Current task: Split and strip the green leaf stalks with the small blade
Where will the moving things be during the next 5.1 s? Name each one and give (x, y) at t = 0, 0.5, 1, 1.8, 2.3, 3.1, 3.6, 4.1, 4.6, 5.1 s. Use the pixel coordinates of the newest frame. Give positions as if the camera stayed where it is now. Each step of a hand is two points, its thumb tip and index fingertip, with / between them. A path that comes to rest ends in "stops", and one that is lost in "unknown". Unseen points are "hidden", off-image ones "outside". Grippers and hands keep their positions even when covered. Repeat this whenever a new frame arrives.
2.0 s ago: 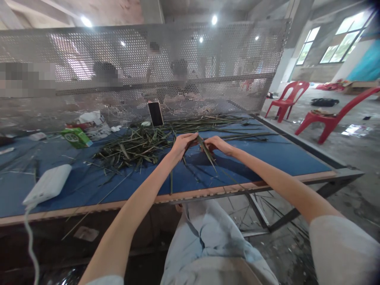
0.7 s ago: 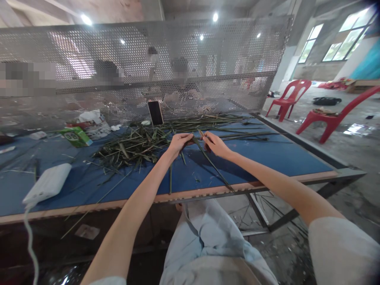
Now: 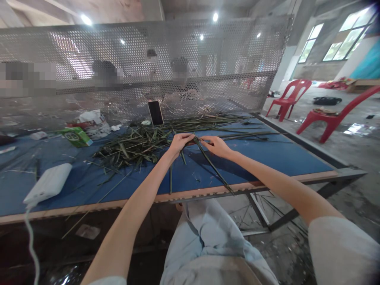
small yellow utility knife: (206, 141) (206, 141) (206, 142) (209, 147) (210, 147) (213, 150) (217, 150) (216, 150) (215, 151) (214, 148)
right hand: (201, 142)/(198, 140) (201, 143)/(197, 140) (201, 143)/(197, 142) (202, 144)/(200, 150) (200, 146)/(202, 152) (202, 147)/(201, 153) (201, 146)/(204, 152) (200, 147)/(203, 153) (200, 147)/(203, 153) (200, 138)/(204, 145)

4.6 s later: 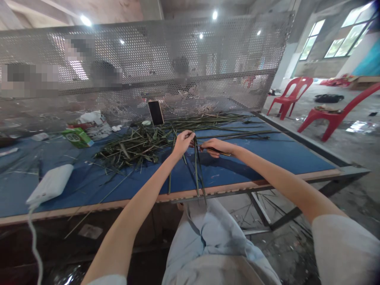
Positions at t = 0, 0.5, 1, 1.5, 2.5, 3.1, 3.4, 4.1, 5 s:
small yellow utility knife: (216, 150) (215, 147) (216, 145) (210, 141) (213, 149) (218, 149) (217, 150) (210, 137) (207, 144)
left hand: (196, 133)/(195, 136) (198, 133)/(196, 135) (201, 135)/(196, 135) (197, 135)/(193, 133) (198, 136)/(194, 134) (199, 137)/(196, 135) (200, 137)/(196, 135) (201, 139)/(197, 138) (203, 140)/(197, 139)
right hand: (200, 146)/(204, 153) (201, 137)/(205, 144) (200, 141)/(204, 145) (203, 132)/(208, 142) (202, 141)/(204, 147) (202, 143)/(205, 150) (200, 144)/(208, 148) (204, 134)/(206, 144) (203, 143)/(207, 149)

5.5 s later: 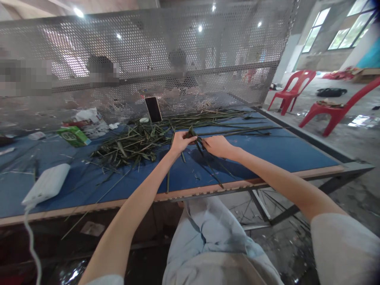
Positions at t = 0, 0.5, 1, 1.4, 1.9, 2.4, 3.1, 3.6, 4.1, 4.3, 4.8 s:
small yellow utility knife: (205, 142) (206, 143) (207, 144) (217, 151) (217, 143) (229, 161) (208, 138) (209, 140) (209, 142) stops
left hand: (202, 138)/(196, 138) (201, 138)/(197, 139) (202, 137)/(196, 140) (200, 139)/(197, 143) (200, 138)/(196, 143) (194, 133)/(190, 134) (200, 140)/(196, 137) (201, 140)/(198, 138) (202, 142)/(198, 141) (204, 146)/(201, 146) (205, 147)/(203, 147)
right hand: (204, 142)/(206, 146) (204, 143)/(208, 146) (205, 143)/(208, 147) (206, 145)/(213, 155) (206, 146)/(214, 147) (214, 171)/(229, 174) (204, 136)/(208, 138) (201, 137)/(202, 141) (203, 138)/(201, 138) (206, 132)/(204, 133) (209, 129)/(207, 130)

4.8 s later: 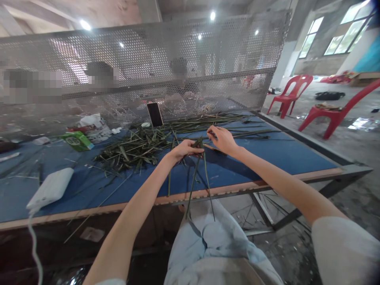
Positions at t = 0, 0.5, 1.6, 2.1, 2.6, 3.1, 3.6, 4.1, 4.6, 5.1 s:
folded green leaf piece with long strips: (199, 146) (199, 145) (202, 144) (203, 143) (199, 141) (198, 142) (193, 137) stops
small yellow utility knife: (210, 147) hidden hidden hidden hidden hidden (210, 147) (209, 135) (207, 141) (207, 142)
left hand: (205, 151)/(203, 151) (204, 150)/(202, 148) (204, 142)/(201, 141) (203, 140)/(201, 138) (198, 135)/(197, 134) (198, 136)/(197, 134) (191, 131)/(191, 129) stops
right hand: (209, 133)/(207, 134) (202, 141)/(202, 143) (202, 138)/(201, 138) (202, 138)/(202, 138) (202, 134)/(202, 141) (201, 140)/(202, 146) (203, 138)/(210, 146) (209, 137)/(207, 135) (202, 138)/(200, 146) (202, 141)/(202, 149)

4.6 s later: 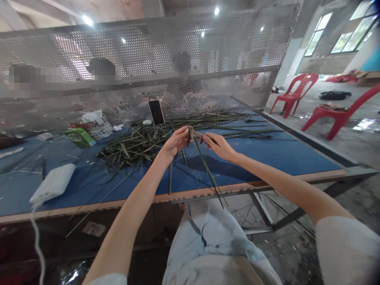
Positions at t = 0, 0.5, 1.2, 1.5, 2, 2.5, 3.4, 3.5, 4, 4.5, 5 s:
small yellow utility knife: (208, 139) (208, 141) (208, 140) (208, 139) (208, 139) (209, 139) (209, 139) (209, 139) (204, 148) (205, 142) (208, 138)
right hand: (204, 136)/(202, 144) (203, 139)/(203, 147) (204, 139)/(203, 147) (204, 139)/(203, 146) (204, 138)/(203, 147) (204, 138)/(203, 147) (203, 139)/(204, 148) (203, 139)/(204, 148) (200, 147)/(201, 155) (202, 142)/(202, 151) (204, 136)/(207, 146)

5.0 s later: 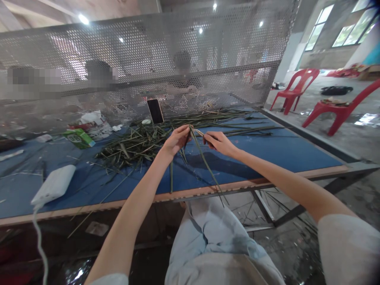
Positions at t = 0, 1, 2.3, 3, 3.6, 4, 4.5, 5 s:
folded green leaf piece with long strips: (192, 134) (197, 114) (203, 167) stops
small yellow utility knife: (207, 136) (215, 110) (227, 135) (211, 151) stops
left hand: (191, 128)/(191, 127) (189, 109)/(190, 105) (193, 182)/(204, 180) (194, 182)/(203, 179) (195, 184)/(202, 179) (196, 185)/(203, 178) (194, 182)/(202, 179) (193, 182)/(202, 178)
right hand: (203, 134)/(206, 144) (208, 122)/(212, 128) (223, 135)/(220, 139) (205, 153)/(208, 162) stops

